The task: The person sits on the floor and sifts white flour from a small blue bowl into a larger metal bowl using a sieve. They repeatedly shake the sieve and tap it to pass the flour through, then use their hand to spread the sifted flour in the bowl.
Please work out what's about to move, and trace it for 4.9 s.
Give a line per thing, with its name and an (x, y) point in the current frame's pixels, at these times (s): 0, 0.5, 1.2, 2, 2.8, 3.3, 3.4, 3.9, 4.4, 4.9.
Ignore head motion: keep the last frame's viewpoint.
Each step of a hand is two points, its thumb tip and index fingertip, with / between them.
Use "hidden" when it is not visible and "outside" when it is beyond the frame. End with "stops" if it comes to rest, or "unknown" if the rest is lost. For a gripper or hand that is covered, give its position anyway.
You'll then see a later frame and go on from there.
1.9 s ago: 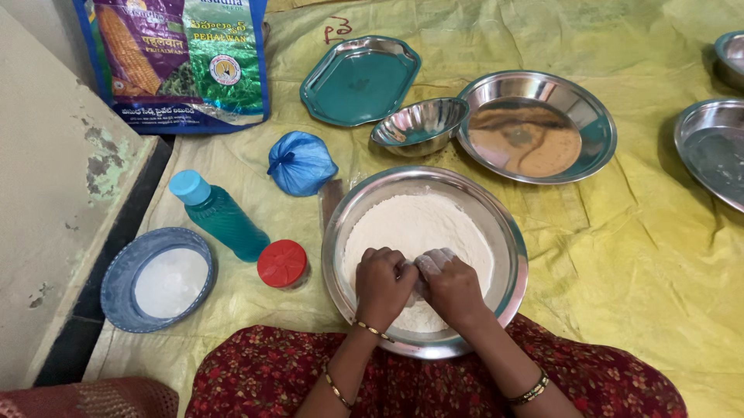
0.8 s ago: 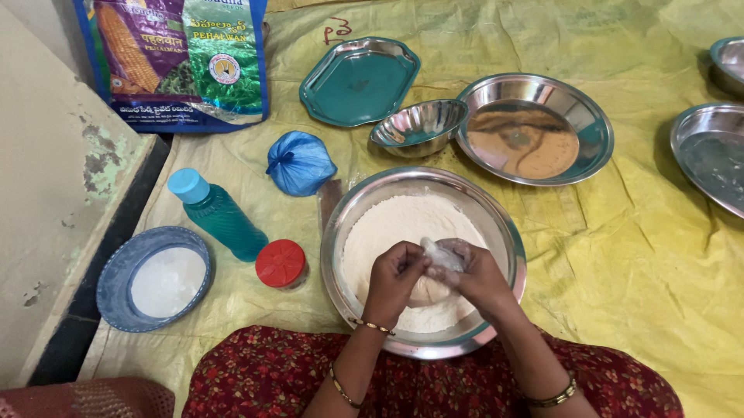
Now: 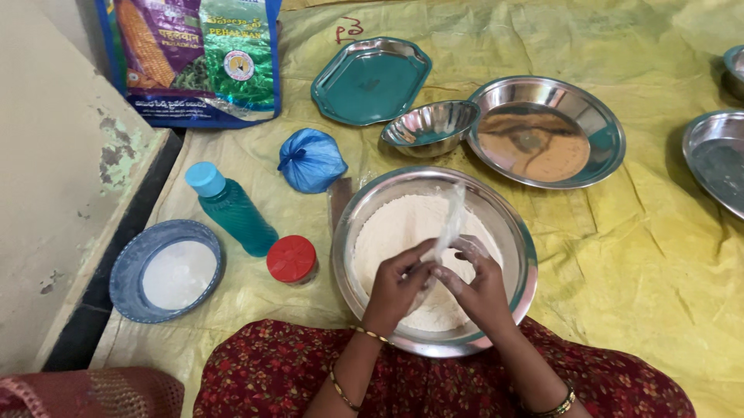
round blue plastic sieve: (167, 271) (167, 271) (167, 271) (167, 271) (184, 259) (169, 282) (188, 270) (434, 250) (440, 274) (436, 275)
small clear plastic bag: (441, 247) (348, 222) (426, 274) (418, 242) (460, 230) (474, 227) (486, 220) (400, 282) (412, 299) (420, 318)
left hand: (435, 267)/(436, 242) (374, 240)/(371, 237) (389, 256)/(391, 248) (376, 247)/(376, 248) (183, 288)/(187, 294) (174, 340)/(136, 334) (182, 340)/(140, 323) (391, 288)/(370, 254) (392, 308)/(374, 276) (388, 306)/(370, 270)
right hand: (438, 274)/(444, 250) (430, 252)/(426, 238) (423, 264)/(419, 242) (442, 243)/(440, 229) (462, 228)/(474, 223) (472, 218)/(486, 213) (486, 208)/(501, 211) (412, 317)/(393, 274) (438, 265)/(440, 260) (428, 286)/(435, 277)

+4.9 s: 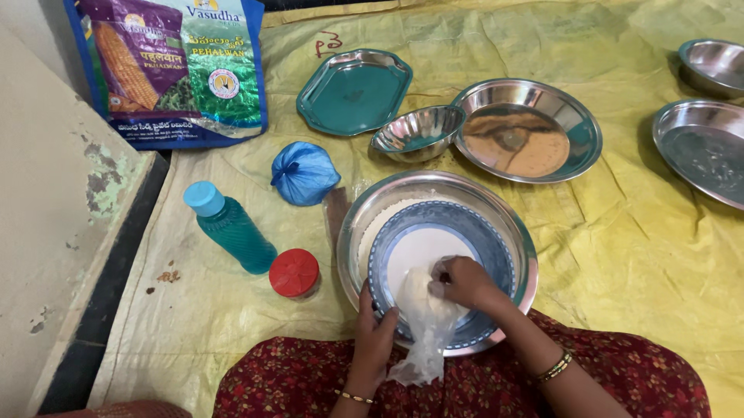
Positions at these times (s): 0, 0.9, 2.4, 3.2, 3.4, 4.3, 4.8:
round blue plastic sieve: (442, 274) (431, 263) (420, 253) (432, 247) (432, 244) (421, 243) (408, 242)
small clear plastic bag: (425, 319) (439, 258) (462, 214) (449, 234) (463, 212) (598, 180) (580, 234)
left hand: (395, 310)/(373, 277) (392, 306)/(369, 276) (389, 295)/(362, 267) (397, 288)/(369, 260) (396, 287)/(368, 260) (390, 290)/(360, 268) (372, 288)/(346, 265)
right hand: (431, 287)/(436, 277) (463, 250)/(461, 233) (487, 208)/(483, 200) (492, 208)/(496, 203) (506, 202)/(513, 195) (645, 194)/(643, 180) (609, 249)/(604, 243)

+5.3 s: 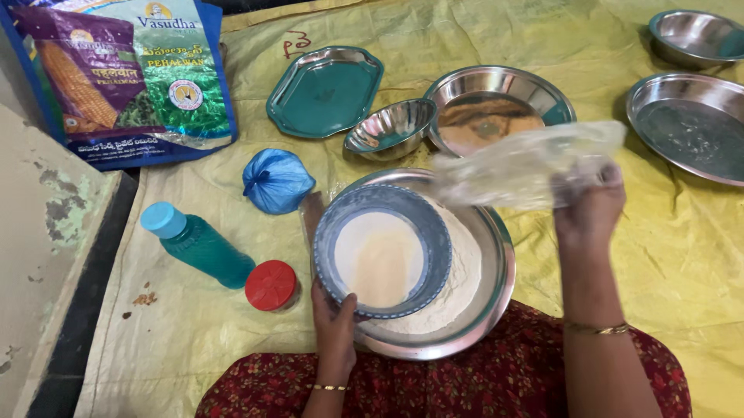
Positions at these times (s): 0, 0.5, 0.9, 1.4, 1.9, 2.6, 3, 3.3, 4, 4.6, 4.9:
round blue plastic sieve: (382, 251) (384, 250) (388, 251) (389, 254) (387, 260) (373, 256) (372, 256) (375, 253) (437, 223) (406, 227) (361, 229)
small clear plastic bag: (532, 166) (407, 226) (407, 221) (399, 229) (463, 212) (536, 248) (526, 243) stops
left hand: (354, 296)/(323, 271) (355, 296)/(324, 274) (356, 299)/(324, 278) (359, 301)/(328, 279) (356, 302)/(326, 284) (348, 303)/(316, 283) (345, 301)/(314, 280) (346, 299)/(316, 276) (325, 292)/(314, 276) (335, 281)/(337, 267) (337, 273)/(308, 257)
right hand: (566, 169)/(572, 159) (465, 183)/(470, 174) (474, 193)/(478, 184) (458, 208)/(458, 201) (518, 177)/(521, 166) (551, 237)/(549, 232) (530, 210)/(548, 203) (553, 187)/(552, 180) (487, 253)/(494, 236) (464, 243)/(473, 217) (439, 246)/(433, 239)

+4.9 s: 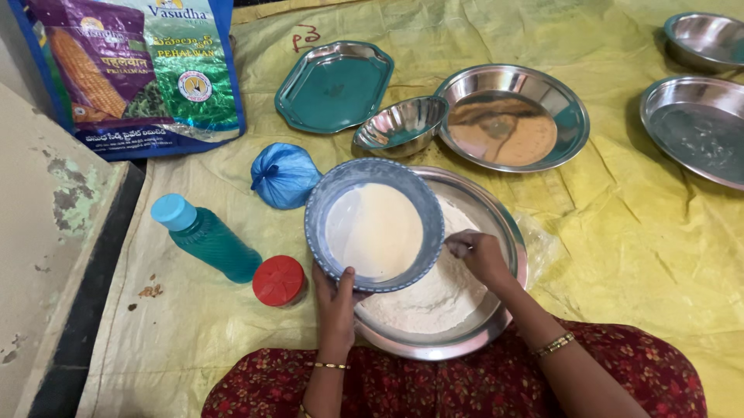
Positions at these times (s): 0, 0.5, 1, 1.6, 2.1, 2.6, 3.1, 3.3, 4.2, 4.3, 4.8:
round blue plastic sieve: (374, 225) (355, 229) (374, 236) (405, 242) (429, 232) (439, 218) (420, 235) (444, 208) (429, 208) (406, 231) (419, 224)
left hand: (350, 269)/(320, 252) (332, 275)/(307, 257) (350, 277)/(318, 262) (359, 281)/(332, 257) (339, 280)/(334, 267) (339, 283)/(337, 271) (334, 281)/(337, 272) (336, 282)/(336, 272) (341, 283)/(338, 271) stops
right hand: (451, 245)/(445, 238) (431, 274)/(429, 271) (424, 225)/(416, 203) (466, 243)/(466, 235) (482, 256)/(488, 239) (478, 260)/(484, 249) (473, 260)/(480, 241) (480, 255)/(488, 236) (471, 248)/(484, 226) (467, 251)/(482, 224) (478, 246)/(490, 217)

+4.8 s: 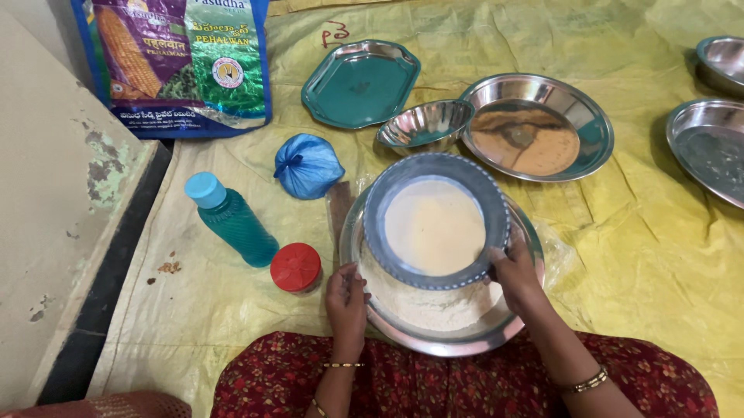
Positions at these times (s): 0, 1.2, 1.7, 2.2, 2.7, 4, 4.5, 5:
round blue plastic sieve: (436, 222) (405, 216) (409, 214) (444, 252) (422, 219) (412, 238) (441, 266) (443, 271)
left hand: (357, 274)/(356, 264) (350, 248)/(336, 223) (366, 257)/(343, 226) (371, 264)/(352, 231) (363, 254)/(351, 228) (354, 263)/(342, 236) (379, 284)/(367, 251) (380, 288)/(368, 258)
right hand: (494, 247)/(507, 220) (483, 236)/(457, 223) (487, 235)/(452, 223) (475, 240)/(459, 227) (468, 241)/(452, 228) (515, 241)/(488, 234) (396, 296)/(393, 249) (413, 297)/(413, 247)

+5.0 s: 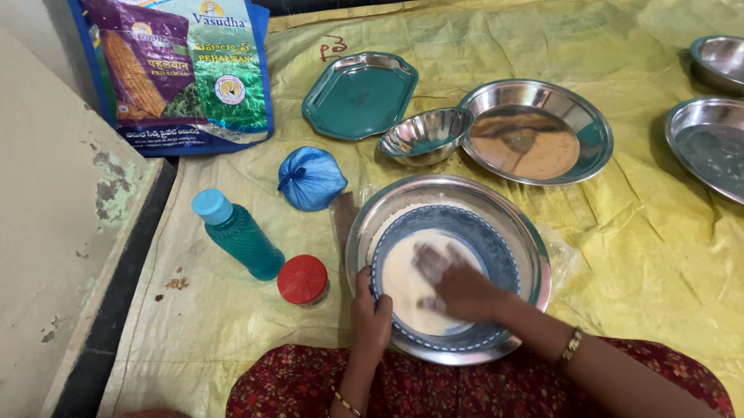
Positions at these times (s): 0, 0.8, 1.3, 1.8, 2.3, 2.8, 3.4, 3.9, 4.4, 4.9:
round blue plastic sieve: (445, 278) (448, 275) (446, 273) (449, 272) (431, 267) (432, 267) (428, 266) (420, 232) (445, 210) (458, 200)
left hand: (383, 296)/(370, 267) (387, 293)/(377, 265) (386, 295)/(377, 265) (384, 295)/(374, 263) (375, 290)/(364, 262) (374, 284)/(363, 253) (374, 286)/(361, 257) (361, 245)/(346, 217) (378, 209)/(374, 179) (393, 207)/(382, 174)
right hand: (416, 305)/(414, 255) (407, 312)/(392, 279) (411, 296)/(407, 251) (406, 312)/(390, 275) (428, 323)/(417, 295) (429, 297)/(429, 264) (432, 320)/(424, 293) (433, 262)/(429, 243) (426, 216)/(422, 182) (414, 237)/(401, 210)

